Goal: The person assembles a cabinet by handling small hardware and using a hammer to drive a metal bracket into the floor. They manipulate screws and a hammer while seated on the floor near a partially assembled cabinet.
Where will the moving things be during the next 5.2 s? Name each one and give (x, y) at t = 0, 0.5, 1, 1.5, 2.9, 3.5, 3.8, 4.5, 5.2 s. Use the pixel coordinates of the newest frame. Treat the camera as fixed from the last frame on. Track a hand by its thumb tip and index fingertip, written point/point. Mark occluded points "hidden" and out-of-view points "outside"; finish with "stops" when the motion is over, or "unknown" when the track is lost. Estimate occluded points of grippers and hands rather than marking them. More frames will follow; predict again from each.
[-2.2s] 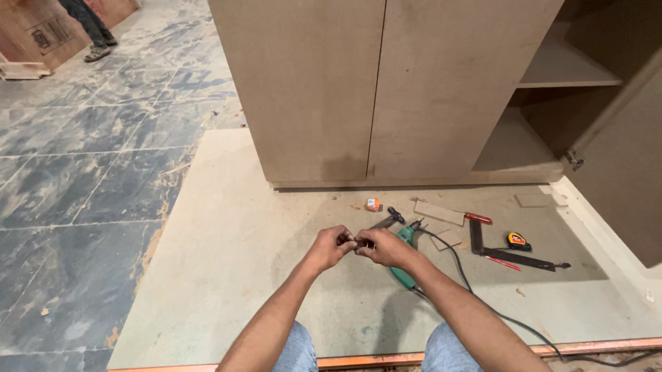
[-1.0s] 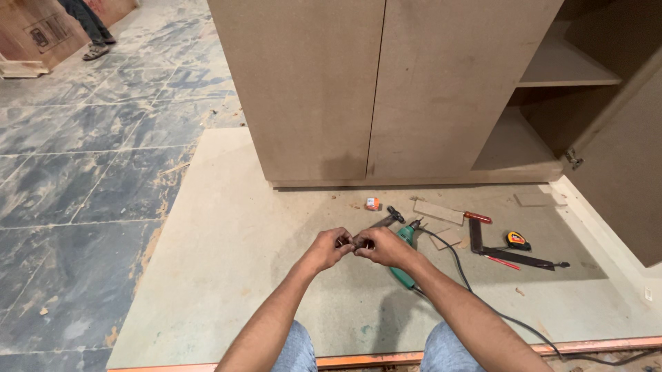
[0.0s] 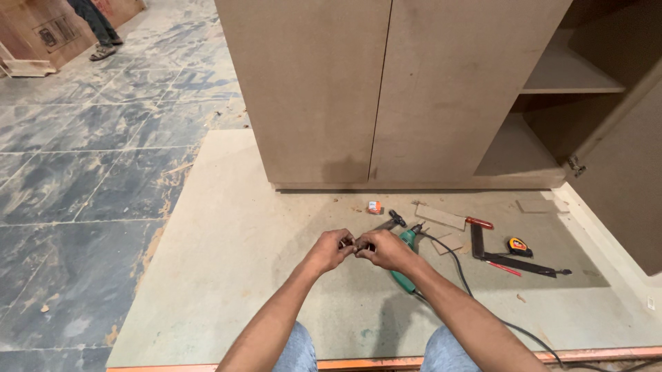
small metal bracket: (354, 244) (353, 242) (353, 242) (350, 242) (355, 233) (351, 234) (352, 239) (370, 238) (360, 241)
left hand: (353, 248)/(352, 242) (352, 246)/(349, 241) (352, 248)/(348, 244) (348, 247)/(349, 240) (343, 238)/(343, 236) (346, 241)/(348, 233) (347, 241)/(348, 241) (346, 258)/(343, 260) (360, 267)/(362, 229)
right hand: (358, 255)/(358, 249) (356, 253)/(361, 246) (355, 252)/(361, 245) (356, 250)/(357, 243) (364, 242)/(357, 234) (357, 239)/(355, 232) (355, 245)/(353, 233) (370, 245)/(369, 237) (364, 249)/(360, 241)

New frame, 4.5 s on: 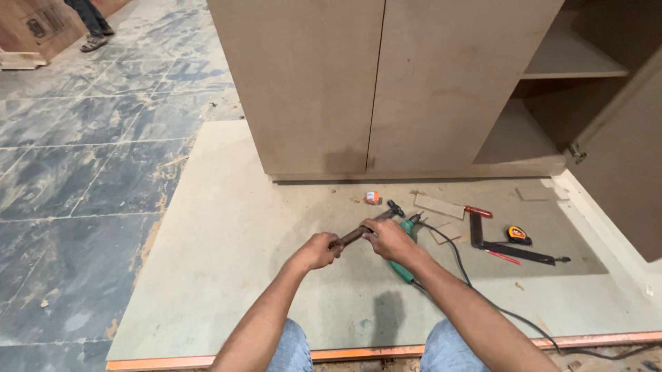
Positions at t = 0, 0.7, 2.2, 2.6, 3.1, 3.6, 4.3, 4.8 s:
left hand: (341, 248)/(339, 251) (355, 257)/(357, 219) (355, 248)/(351, 221) (343, 247)/(338, 239) (343, 246)/(339, 243) (341, 245)/(339, 241) (341, 246)/(338, 241) (329, 281)/(330, 281)
right hand: (365, 236)/(364, 227) (358, 240)/(354, 231) (361, 239)/(360, 235) (367, 240)/(365, 231) (367, 240)/(363, 231) (363, 239)/(361, 231) (365, 242)/(362, 231) (381, 256)/(368, 240)

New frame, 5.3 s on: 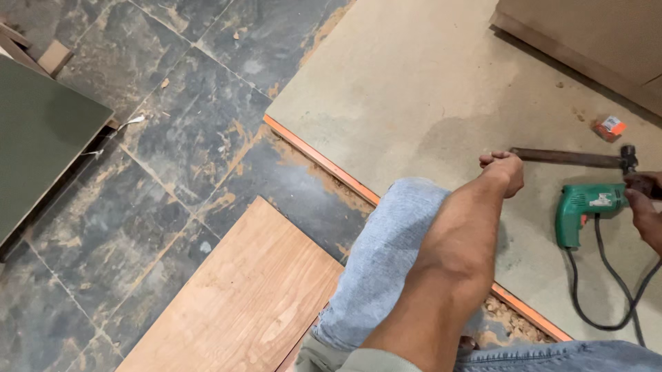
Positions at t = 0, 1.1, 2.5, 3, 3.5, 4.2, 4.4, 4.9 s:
left hand: (482, 182)/(479, 174) (585, 182)/(654, 134) (556, 147)/(567, 138) (561, 156)/(572, 138) (562, 152)/(573, 139) (554, 140)/(573, 98) (559, 138)/(561, 86) (544, 149)/(550, 126)
right hand: (625, 185)/(627, 184) (612, 177)/(615, 163) (621, 171)/(625, 157) (622, 175)/(629, 156) (615, 176)/(615, 161) (634, 165)/(635, 153) (638, 170)/(636, 158) (637, 161)/(643, 151)

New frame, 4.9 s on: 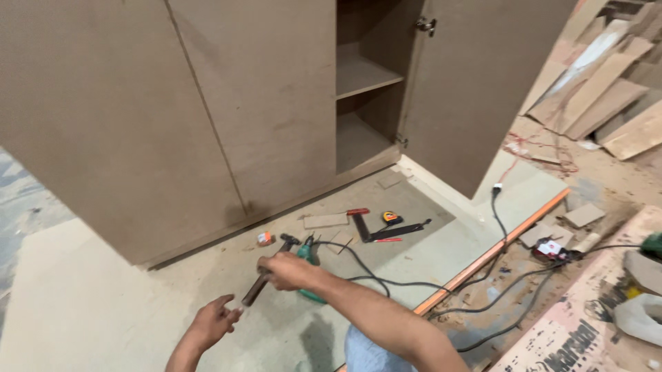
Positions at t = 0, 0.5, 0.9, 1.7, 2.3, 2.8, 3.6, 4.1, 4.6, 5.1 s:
left hand: (239, 309)/(231, 295) (236, 305)/(233, 287) (238, 299)/(236, 285) (248, 291)/(236, 291) (246, 297)/(234, 288) (240, 297)/(231, 280) (240, 294)/(237, 288) (240, 294)/(236, 295) (244, 300)/(239, 300) (245, 302)/(236, 303)
right hand: (265, 275)/(263, 269) (257, 284)/(251, 275) (244, 304)/(232, 292) (250, 299)/(233, 279) (249, 293)/(238, 285) (245, 302)/(234, 289) (242, 304)/(232, 292) (244, 291)/(243, 286) (249, 299)/(247, 292) (247, 309)/(247, 295)

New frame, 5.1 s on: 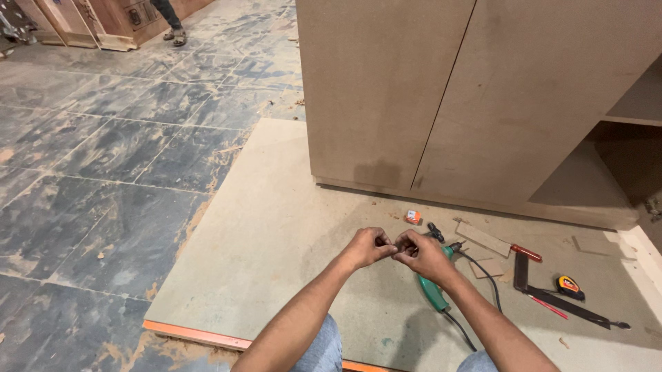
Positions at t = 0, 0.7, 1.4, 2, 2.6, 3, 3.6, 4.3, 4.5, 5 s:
small metal bracket: (396, 248) (391, 244) (360, 193) (323, 185) (346, 197) (389, 251) (389, 249) (387, 241) (388, 239) (391, 231)
left hand: (393, 250)/(386, 246) (393, 250)/(387, 252) (353, 199)/(357, 198) (315, 193)/(318, 184) (339, 201)/(340, 194) (384, 248)/(388, 244) (387, 253)/(382, 251) (386, 241)/(384, 237) (389, 242)/(385, 238) (390, 227)/(389, 230)
right hand: (394, 257)/(399, 247) (393, 256)/(392, 239) (403, 249)/(402, 236) (402, 256)/(401, 247) (402, 254)/(401, 243) (394, 258)/(395, 240) (393, 258)/(391, 247) (390, 250)/(385, 236) (389, 244)/(382, 238) (394, 239)/(393, 230)

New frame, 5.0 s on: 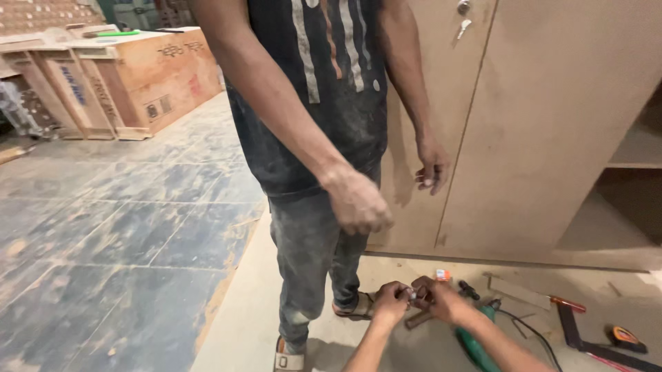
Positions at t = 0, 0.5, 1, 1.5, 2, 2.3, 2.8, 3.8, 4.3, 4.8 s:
wooden-handled hammer: (422, 317) (422, 317) (422, 317) (381, 271) outside outside outside outside outside outside
small metal bracket: (411, 295) (404, 284) (390, 269) outside outside outside outside outside outside outside
left hand: (409, 291)/(408, 293) (409, 274)/(404, 282) (395, 278)/(393, 277) outside outside outside outside outside outside outside
right hand: (416, 303)/(413, 293) (414, 295)/(413, 284) (433, 308)/(428, 296) (406, 329)/(412, 325) (391, 313)/(394, 328) outside outside/(158, 370) outside outside outside

